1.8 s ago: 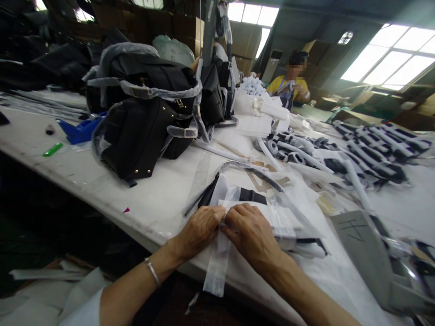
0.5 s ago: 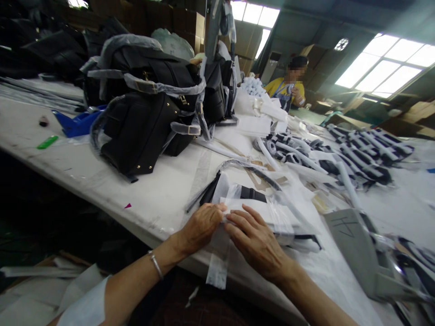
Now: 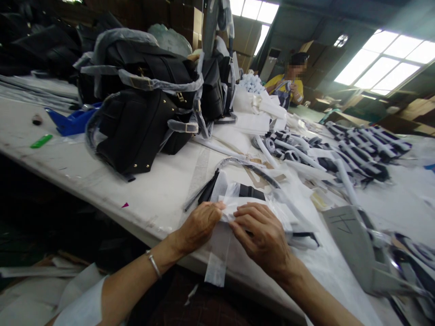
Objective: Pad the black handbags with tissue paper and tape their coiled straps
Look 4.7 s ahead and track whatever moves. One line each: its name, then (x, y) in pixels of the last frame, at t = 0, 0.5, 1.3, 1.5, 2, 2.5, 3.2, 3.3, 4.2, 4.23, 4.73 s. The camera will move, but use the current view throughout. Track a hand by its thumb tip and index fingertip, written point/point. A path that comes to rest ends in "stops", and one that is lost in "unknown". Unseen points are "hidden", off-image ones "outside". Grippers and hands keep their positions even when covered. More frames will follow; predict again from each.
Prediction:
long translucent tissue strip: (219, 250) (219, 250) (219, 250) (218, 250) (219, 246) (221, 247) (229, 206) (229, 203) (231, 200) stops
folded white paper pad: (262, 209) (265, 212) (258, 213) (257, 215) (259, 214) (259, 212) (257, 214) (255, 211) (270, 214) (271, 215) (252, 212)
left hand: (217, 217)/(225, 218) (220, 219)/(228, 213) (223, 221)/(230, 220) (221, 220)/(228, 221) (223, 221)/(229, 220) (222, 220)/(229, 220) (230, 226)/(228, 217) (232, 220)/(228, 217) (233, 210)/(234, 210) (235, 214)/(237, 211) (235, 221)/(240, 211)
right hand: (231, 226)/(232, 227) (231, 216)/(226, 216) (237, 233)/(237, 227) (225, 288)/(220, 265) (228, 265)/(215, 266) (224, 275)/(212, 274) (235, 203)/(233, 207) (234, 201)/(233, 207) (233, 202)/(234, 206) (234, 202)/(234, 207) (259, 195)/(256, 192)

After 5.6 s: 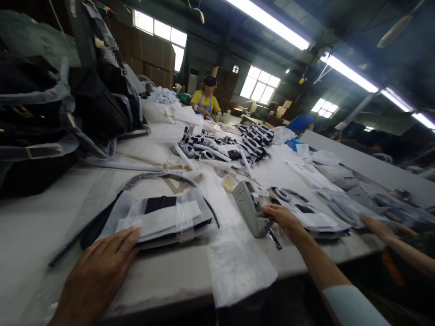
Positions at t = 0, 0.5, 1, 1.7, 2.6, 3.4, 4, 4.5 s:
black handbag wrapped in tissue: (158, 216) (156, 216) (158, 221) (162, 222) (163, 223) (158, 214) stops
long translucent tissue strip: (133, 216) (127, 219) (128, 224) (128, 226) (140, 222) (135, 218) stops
folded white paper pad: (162, 220) (154, 221) (135, 227) (125, 221) hidden hidden (77, 217) (77, 217)
brown hang tag: hidden hidden hidden hidden hidden (157, 167) (104, 189) (98, 194)
piece of clear tape: hidden (269, 231) (199, 214) (130, 220) (140, 216) hidden hidden hidden
left hand: (132, 251)/(140, 232) (132, 249)/(140, 231) (130, 248)/(139, 232) (122, 249)/(137, 232) unknown
right hand: (262, 207)/(263, 212) (274, 233)/(280, 241) (199, 219)/(208, 222) (129, 232)/(136, 217) (124, 235)/(129, 201) (163, 164)/(164, 168) (102, 154)/(115, 160) (113, 176)/(97, 173)

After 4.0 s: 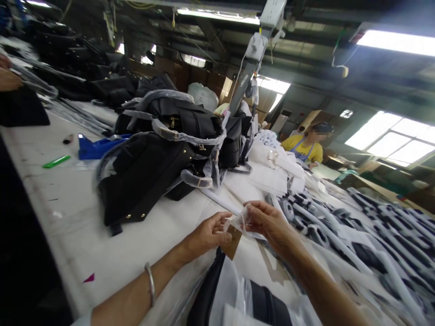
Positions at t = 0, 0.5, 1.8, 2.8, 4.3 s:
black handbag wrapped in tissue: (258, 303) (258, 303) (263, 317) (258, 306) (254, 311)
brown hang tag: (232, 242) (222, 240) (219, 247) (247, 254) (219, 244)
left hand: (233, 238)/(233, 219) (226, 236)/(225, 233) (219, 244)/(222, 247) (223, 244)/(215, 246) (218, 219)/(217, 226)
right hand: (247, 206)/(245, 209) (236, 224)/(224, 211) (241, 248)/(241, 255) (229, 258)/(225, 244) (214, 230)/(222, 233)

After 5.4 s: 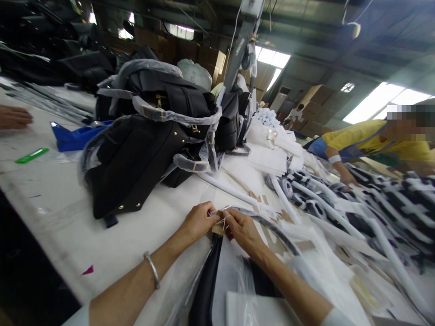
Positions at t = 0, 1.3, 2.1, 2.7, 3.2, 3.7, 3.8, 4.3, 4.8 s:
black handbag wrapped in tissue: (253, 290) (267, 288) (263, 282) (266, 269) (266, 284) (266, 290) stops
brown hang tag: (218, 229) (204, 234) hidden hidden hidden hidden hidden hidden hidden
coiled plastic-wrapped strap: hidden hidden hidden (310, 201) (293, 221) (253, 238) (253, 235) (248, 240) (248, 241)
left hand: (220, 216)/(213, 219) (224, 216)/(211, 222) (233, 220)/(236, 220) (244, 216)/(252, 207) (235, 214)/(248, 213) (239, 213)/(244, 216) (247, 217)/(247, 218) (245, 227)/(249, 224) (249, 230)/(253, 226)
right hand: (224, 212)/(221, 224) (310, 228)/(303, 229) (313, 243)/(307, 242) (304, 199)/(293, 194) (294, 208)/(288, 203) (254, 227)/(252, 215) (254, 227)/(253, 211) (284, 219)/(281, 220) (260, 218)/(262, 211)

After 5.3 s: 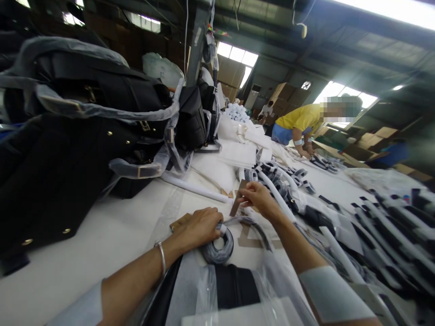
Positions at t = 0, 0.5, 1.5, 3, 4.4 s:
black handbag wrapped in tissue: (232, 292) (233, 296) (230, 301) (237, 288) (234, 299)
small white tissue strip: (241, 196) (229, 217) (225, 220) (229, 209) (222, 223)
left hand: (216, 231)/(221, 226) (218, 223)/(220, 219) (219, 222)/(223, 216) (220, 222)/(231, 218) (220, 228)/(223, 222)
right hand: (236, 196)/(239, 196) (240, 224)/(232, 211) (227, 232)/(223, 236) unknown

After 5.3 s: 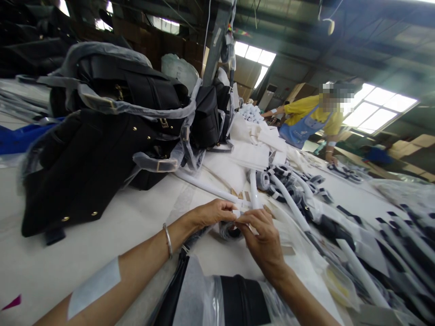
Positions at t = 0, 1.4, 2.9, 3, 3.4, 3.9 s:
black handbag wrapped in tissue: (238, 301) (241, 313) outside outside outside outside
coiled plastic-wrapped strap: (230, 228) (239, 229) (256, 251) (254, 251) (245, 255) (244, 257)
small white tissue strip: (237, 215) (241, 227) (250, 245) (249, 245) (246, 249) (245, 249)
piece of clear tape: hidden hidden hidden hidden (254, 263) (250, 252)
left hand: (240, 221)/(241, 221) (246, 231)/(242, 219) (247, 257)/(248, 235) (247, 257)/(248, 236) (254, 266)/(250, 240) (251, 264)/(249, 242)
right hand: (241, 220)/(238, 225) outside unknown

